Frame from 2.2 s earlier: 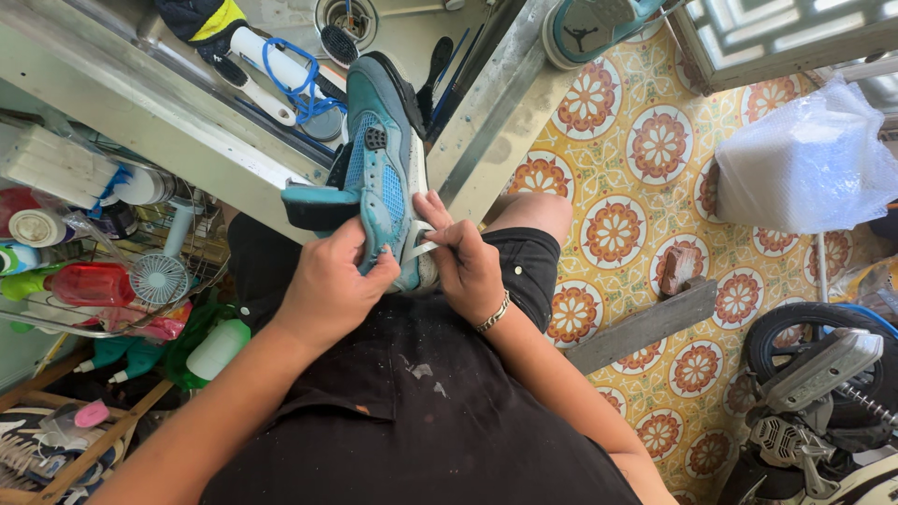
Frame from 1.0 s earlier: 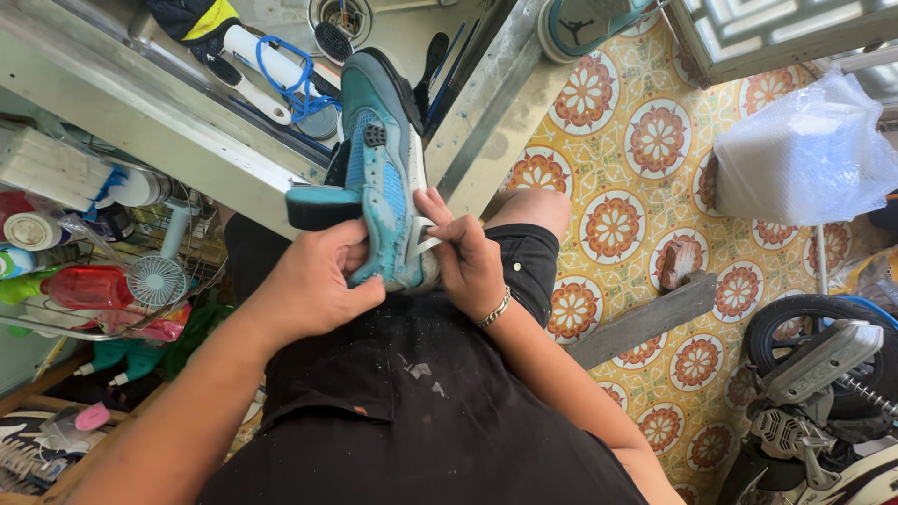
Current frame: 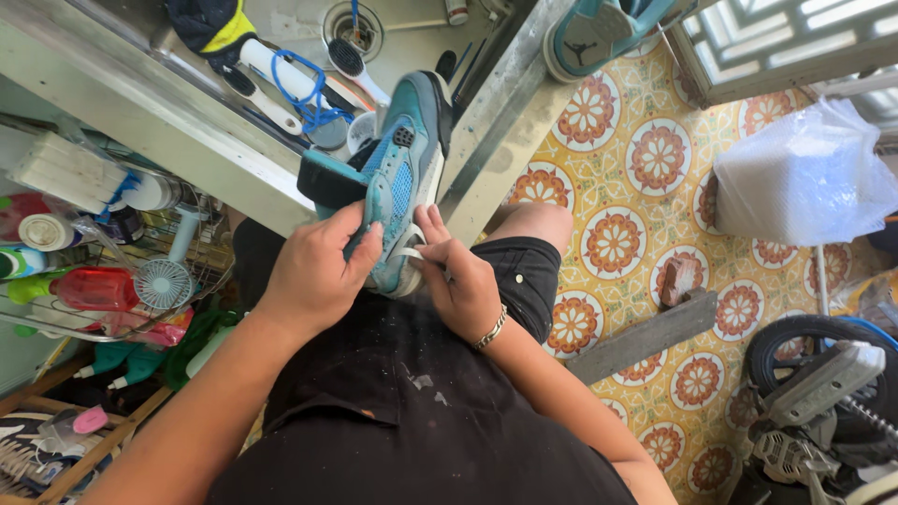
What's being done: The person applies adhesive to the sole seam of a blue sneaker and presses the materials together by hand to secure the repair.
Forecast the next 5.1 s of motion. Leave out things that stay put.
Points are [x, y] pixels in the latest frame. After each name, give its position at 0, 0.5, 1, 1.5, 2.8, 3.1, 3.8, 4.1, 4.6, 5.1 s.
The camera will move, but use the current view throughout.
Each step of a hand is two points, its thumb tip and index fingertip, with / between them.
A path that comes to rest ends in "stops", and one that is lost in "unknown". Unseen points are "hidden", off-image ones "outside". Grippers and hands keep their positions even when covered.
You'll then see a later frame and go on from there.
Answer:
left hand: [379, 230]/[379, 206] [380, 198]/[365, 196] [378, 210]/[378, 193] [374, 209]/[374, 193] [384, 201]/[384, 184] [386, 206]/[385, 189] [386, 202]/[382, 185] [375, 199]/[375, 175] [392, 199]/[383, 181] [390, 206]/[379, 175]
right hand: [419, 258]/[429, 253] [400, 262]/[408, 250] [400, 265]/[410, 251] [403, 263]/[411, 248] [407, 263]/[413, 253] stops

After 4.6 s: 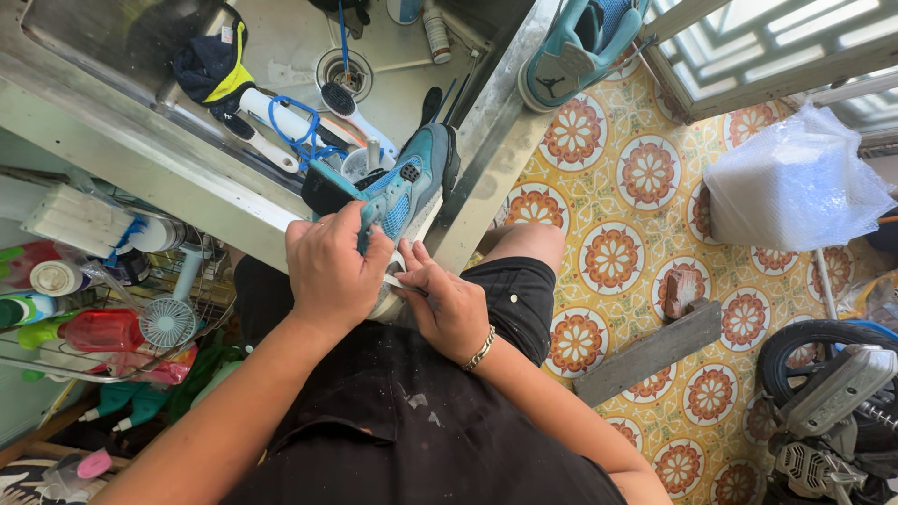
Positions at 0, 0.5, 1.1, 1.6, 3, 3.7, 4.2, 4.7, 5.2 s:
left hand: [381, 228]/[372, 211] [379, 235]/[368, 206] [378, 234]/[368, 208] [384, 222]/[386, 205] [379, 231]/[384, 214] [400, 246]/[403, 219] [400, 243]/[401, 227] [405, 245]/[408, 229] [418, 246]/[413, 221]
right hand: [402, 287]/[410, 277] [403, 288]/[410, 278] [400, 289]/[407, 280] [410, 282]/[418, 274] [404, 292]/[413, 281] [421, 236]/[418, 211] [417, 233]/[416, 218] [419, 233]/[419, 220] [432, 227]/[430, 213]

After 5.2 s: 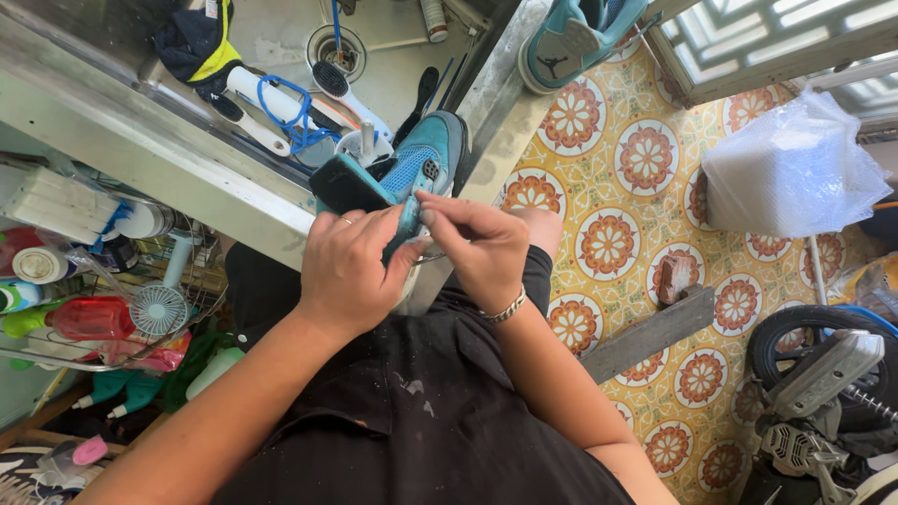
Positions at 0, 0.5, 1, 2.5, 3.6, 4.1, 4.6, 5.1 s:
blue sneaker: [404, 191] [406, 192] [407, 189] [406, 190] [403, 193] [394, 204] stops
left hand: [415, 236]/[409, 210] [412, 241]/[418, 199] [409, 239]/[415, 203] [405, 238]/[411, 204] [399, 238]/[409, 202] [383, 214]/[383, 205] [374, 201]/[383, 215] [385, 200]/[388, 225]
right hand: [429, 217]/[427, 203] [433, 210]/[430, 196] [433, 214]/[432, 200] [429, 219]/[429, 208] [427, 200]/[428, 195] [424, 205]/[421, 192] [417, 212]/[398, 198] [424, 211]/[407, 205]

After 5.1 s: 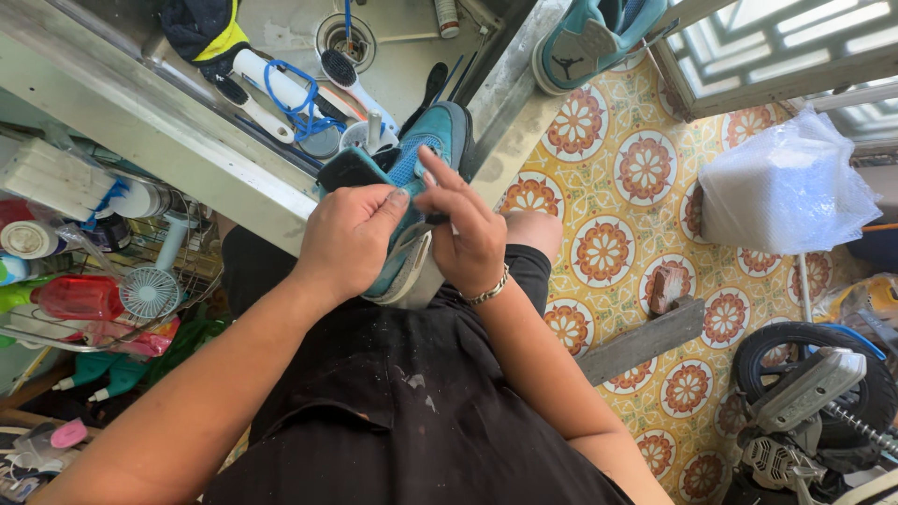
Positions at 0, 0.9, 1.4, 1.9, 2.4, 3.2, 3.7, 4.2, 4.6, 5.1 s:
left hand: [402, 191]/[402, 217] [391, 190]/[396, 222] [394, 188]/[394, 217] [400, 190]/[397, 220] [401, 192]/[396, 220] [417, 215]/[417, 213] [393, 256]/[413, 203] [394, 250]/[400, 217] [390, 260]/[399, 207] [383, 269]/[399, 220]
right hand: [439, 204]/[424, 197] [420, 207]/[415, 207] [429, 199]/[422, 199] [434, 203]/[427, 205] [436, 197]/[432, 192] [435, 250]/[427, 246] [432, 267]/[432, 259] stops

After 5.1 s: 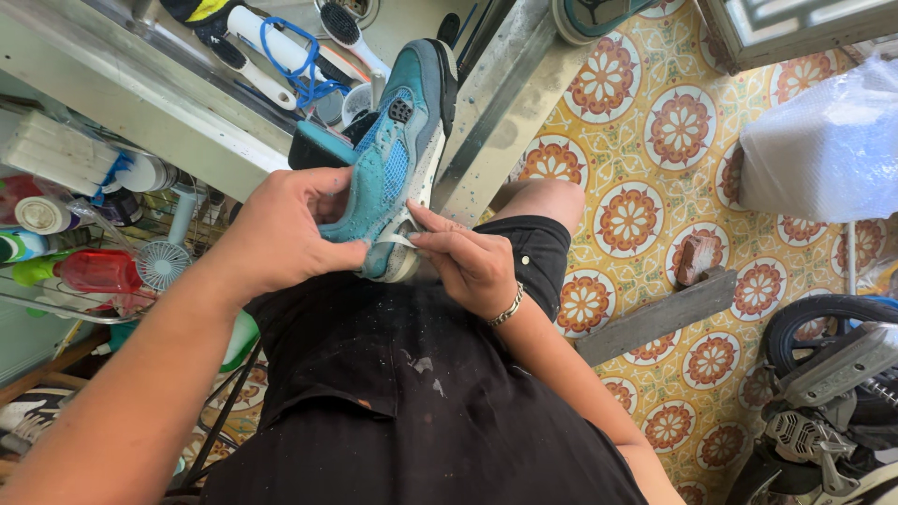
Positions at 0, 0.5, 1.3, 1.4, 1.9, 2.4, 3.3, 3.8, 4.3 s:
blue sneaker: [391, 160] [390, 161] [394, 158] [395, 159] [392, 159] [396, 160] [387, 151] [367, 155] [363, 158]
left hand: [368, 247]/[386, 192] [380, 226]/[390, 189] [369, 251]/[391, 180] [370, 252]/[391, 182] [373, 251]/[393, 178] [375, 246]/[385, 173] [378, 200]/[349, 161] [369, 186]/[347, 163] [372, 195]/[348, 163]
right hand: [426, 246]/[420, 238] [425, 244]/[419, 237] [430, 242]/[425, 235] [429, 242]/[425, 235] [427, 242]/[425, 234] [426, 242]/[424, 234] [414, 246]/[403, 233] [406, 244]/[388, 233] [405, 245]/[390, 235]

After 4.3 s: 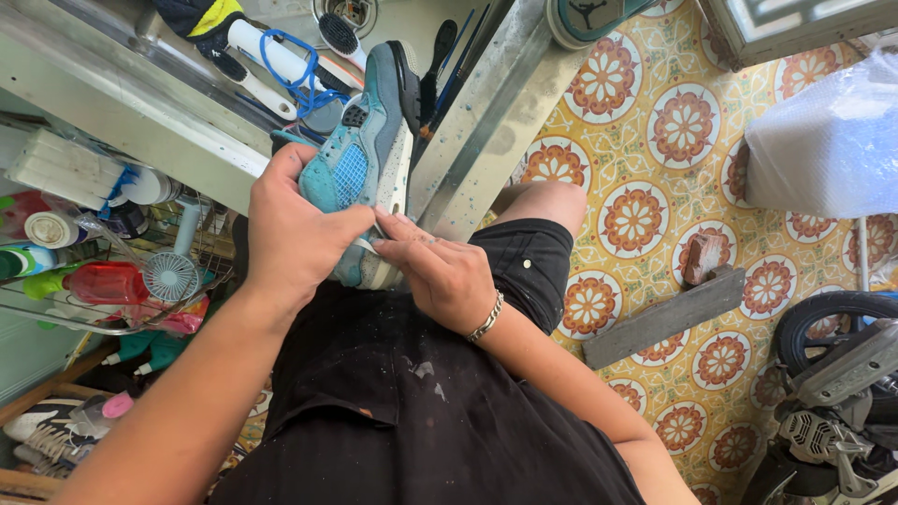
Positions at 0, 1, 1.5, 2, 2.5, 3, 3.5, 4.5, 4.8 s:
blue sneaker: [358, 167] [356, 163] [360, 164] [361, 165] [360, 165] [362, 165] [366, 163] [379, 159] [376, 158]
left hand: [367, 204]/[342, 173] [367, 205]/[343, 170] [361, 200]/[349, 171] [360, 207]/[352, 173] [352, 214]/[350, 166] [350, 225]/[350, 167] [353, 234]/[355, 165] [375, 210]/[375, 161] [369, 216]/[371, 160]
right hand: [401, 252]/[386, 243] [401, 250]/[386, 240] [401, 250]/[388, 241] [402, 251]/[389, 242] [402, 251]/[391, 242] [403, 250]/[393, 240] [405, 249]/[397, 239] [412, 239]/[411, 230] [412, 239]/[411, 230]

